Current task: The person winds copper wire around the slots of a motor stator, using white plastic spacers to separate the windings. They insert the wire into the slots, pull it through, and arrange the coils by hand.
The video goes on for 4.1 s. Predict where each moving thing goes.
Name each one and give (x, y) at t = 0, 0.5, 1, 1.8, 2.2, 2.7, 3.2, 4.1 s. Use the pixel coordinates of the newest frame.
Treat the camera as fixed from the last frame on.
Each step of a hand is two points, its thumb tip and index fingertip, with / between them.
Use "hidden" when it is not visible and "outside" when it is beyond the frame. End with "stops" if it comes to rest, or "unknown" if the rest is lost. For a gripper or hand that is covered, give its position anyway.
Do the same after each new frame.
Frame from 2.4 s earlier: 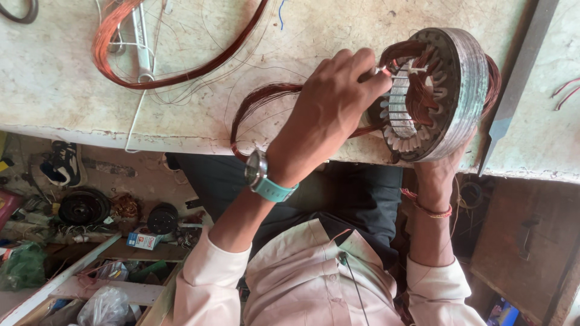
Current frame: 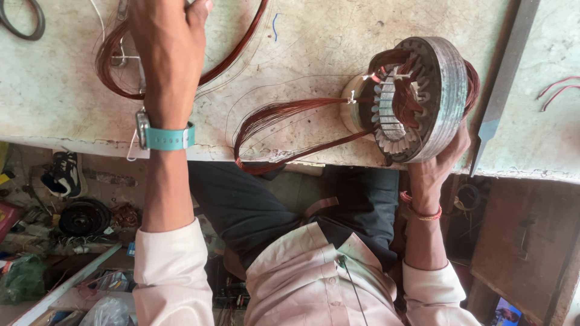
left hand: outside (321, 93)/(330, 92) (359, 132)/(368, 115) (361, 140)/(369, 124) (362, 140)/(369, 126) (368, 139)/(373, 129) (368, 140)/(377, 125) (365, 144)/(372, 125)
right hand: (412, 119)/(469, 98) (410, 122)/(465, 102) (407, 127)/(464, 105) (408, 128)/(459, 107) (408, 126)/(460, 108) (407, 125)/(462, 106) (408, 127)/(461, 108) (404, 137)/(427, 121)

